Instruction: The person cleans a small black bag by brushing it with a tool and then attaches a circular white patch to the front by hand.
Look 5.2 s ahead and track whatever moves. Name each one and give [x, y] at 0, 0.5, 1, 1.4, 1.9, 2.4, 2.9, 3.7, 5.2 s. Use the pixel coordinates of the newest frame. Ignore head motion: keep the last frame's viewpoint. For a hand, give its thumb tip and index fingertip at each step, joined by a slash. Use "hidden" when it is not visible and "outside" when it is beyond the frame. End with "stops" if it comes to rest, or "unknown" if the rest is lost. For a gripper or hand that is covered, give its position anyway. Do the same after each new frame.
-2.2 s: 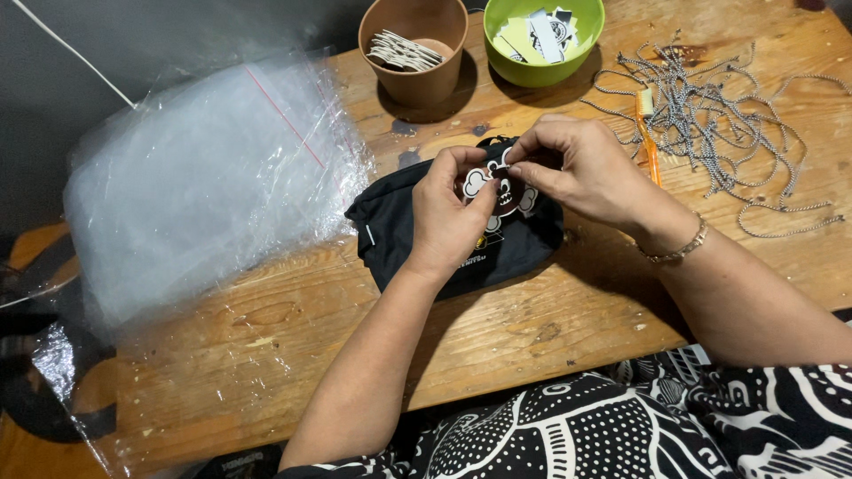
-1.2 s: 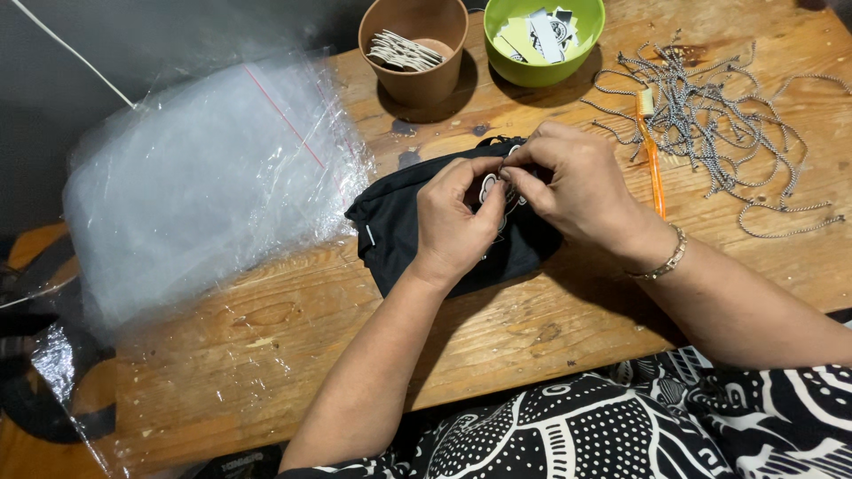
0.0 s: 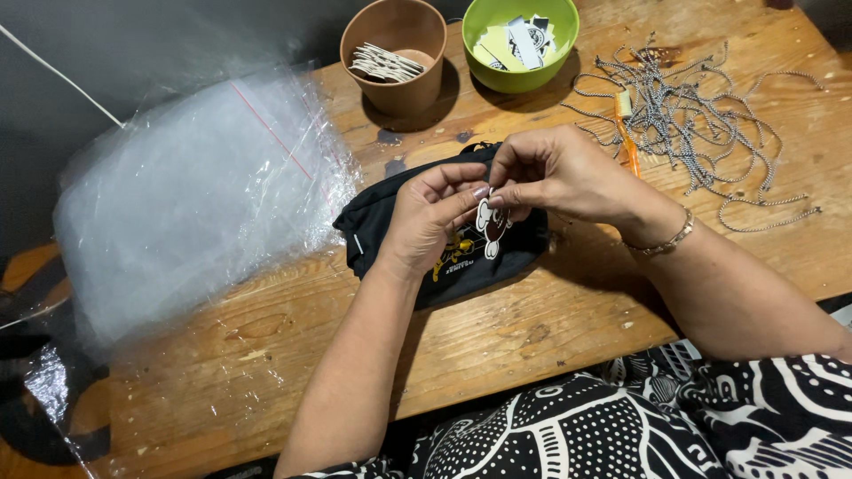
skull and crossbones tag: [494, 220] [490, 219] [487, 224] [488, 224] [489, 211] [487, 207] [492, 206] [489, 187] [488, 195]
left hand: [484, 190]/[479, 169] [484, 193]/[471, 153] [458, 185]/[445, 150] [484, 195]/[485, 188] [477, 185]/[482, 178] [482, 188]/[484, 174] [477, 185]/[481, 176] [485, 186]/[476, 158] [488, 189]/[484, 172]
right hand: [488, 209]/[492, 190] [487, 208]/[490, 191] [486, 212]/[489, 194] [484, 212]/[487, 195] [481, 202]/[484, 182] [482, 198]/[479, 188] [481, 202]/[481, 187] [499, 165]/[490, 155] [497, 175]/[501, 149]

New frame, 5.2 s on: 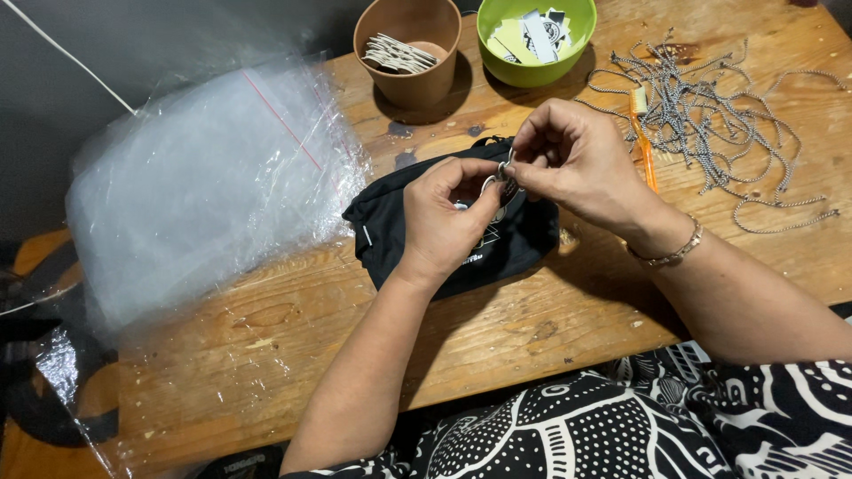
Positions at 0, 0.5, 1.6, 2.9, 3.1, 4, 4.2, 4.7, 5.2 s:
skull and crossbones tag: [501, 189] [501, 190] [502, 204] [493, 194] [497, 191] [496, 212] [492, 213] [495, 207] [484, 200]
left hand: [500, 183]/[497, 165] [502, 185]/[498, 165] [491, 174]/[492, 169] [488, 173]/[487, 151] [469, 162]/[477, 147] [482, 180]/[470, 145] [481, 180]/[460, 147] [472, 177]/[450, 144] [448, 163]/[436, 143]
right hand: [510, 169]/[515, 142] [510, 164]/[505, 144] [492, 181]/[490, 166] [491, 168]/[494, 153] [492, 161]/[496, 146] [489, 186]/[490, 171] [486, 187]/[489, 173] [483, 186]/[488, 174] [483, 188]/[482, 170]

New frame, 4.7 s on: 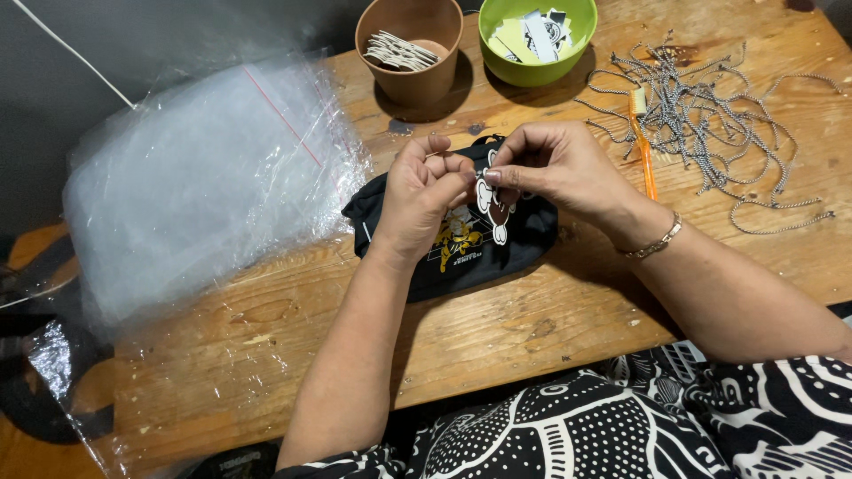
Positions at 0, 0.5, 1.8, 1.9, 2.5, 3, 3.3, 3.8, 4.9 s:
skull and crossbones tag: [495, 205] [484, 198] [478, 206] [480, 209] [485, 219] [486, 228] [488, 235] [492, 238] [473, 228]
short metal ball chain: hidden [461, 170] [474, 186] [476, 190] [481, 188] [480, 187] [485, 199] [492, 199] [481, 191]
left hand: [472, 175]/[451, 142] [448, 160]/[436, 141] [458, 182]/[452, 158] [459, 182]/[453, 158] [464, 188]/[460, 165] [463, 191]/[464, 170] [467, 197]/[470, 174] [470, 202]/[476, 180] [452, 186]/[455, 170]
right hand: [483, 184]/[488, 171] [484, 185]/[482, 168] [483, 208]/[491, 190] [479, 209]/[494, 190] [500, 189]/[485, 179] [497, 195]/[485, 178] [493, 183]/[490, 171] [492, 156]/[502, 163] [509, 199]/[514, 188]

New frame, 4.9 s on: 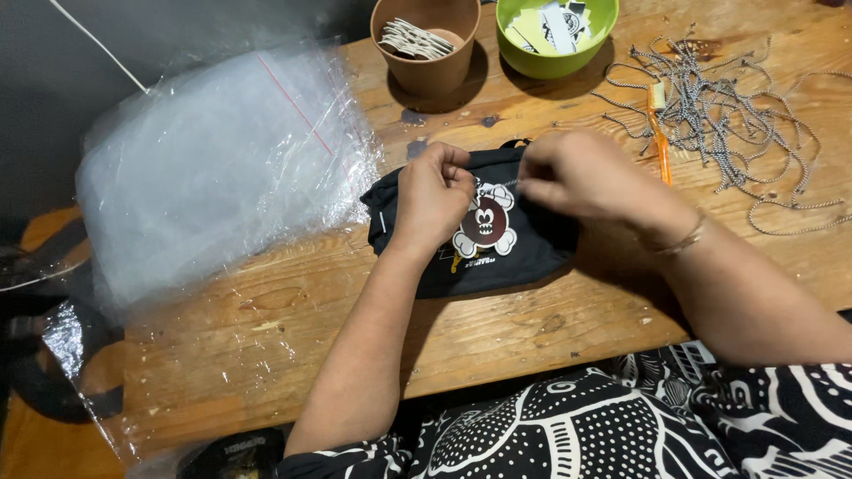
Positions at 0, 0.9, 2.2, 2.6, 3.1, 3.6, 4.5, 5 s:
black printed pouch: [471, 224] [471, 224] [482, 241] [482, 250] [477, 247] [480, 248] [473, 256] [478, 255]
skull and crossbones tag: [485, 221] [520, 221] [625, 230] [545, 229] [537, 232] [538, 234] [539, 236] [522, 215]
short metal ball chain: [494, 184] [509, 174] [582, 169] [508, 178] [509, 187] [514, 186] [510, 190] [503, 159]
left hand: [465, 178]/[468, 162] [487, 189]/[489, 170] [486, 183]/[456, 173] [476, 188]/[457, 177] [500, 152]/[491, 155] [507, 150]/[497, 163] [499, 157]/[508, 147] [492, 154]/[497, 146]
right hand: [522, 191]/[527, 181] [510, 164]/[498, 146] [578, 175]/[586, 188] [513, 180]/[511, 174] [512, 181]/[510, 174] [512, 179]/[510, 175] [516, 188]/[510, 185] [509, 165]/[506, 161]

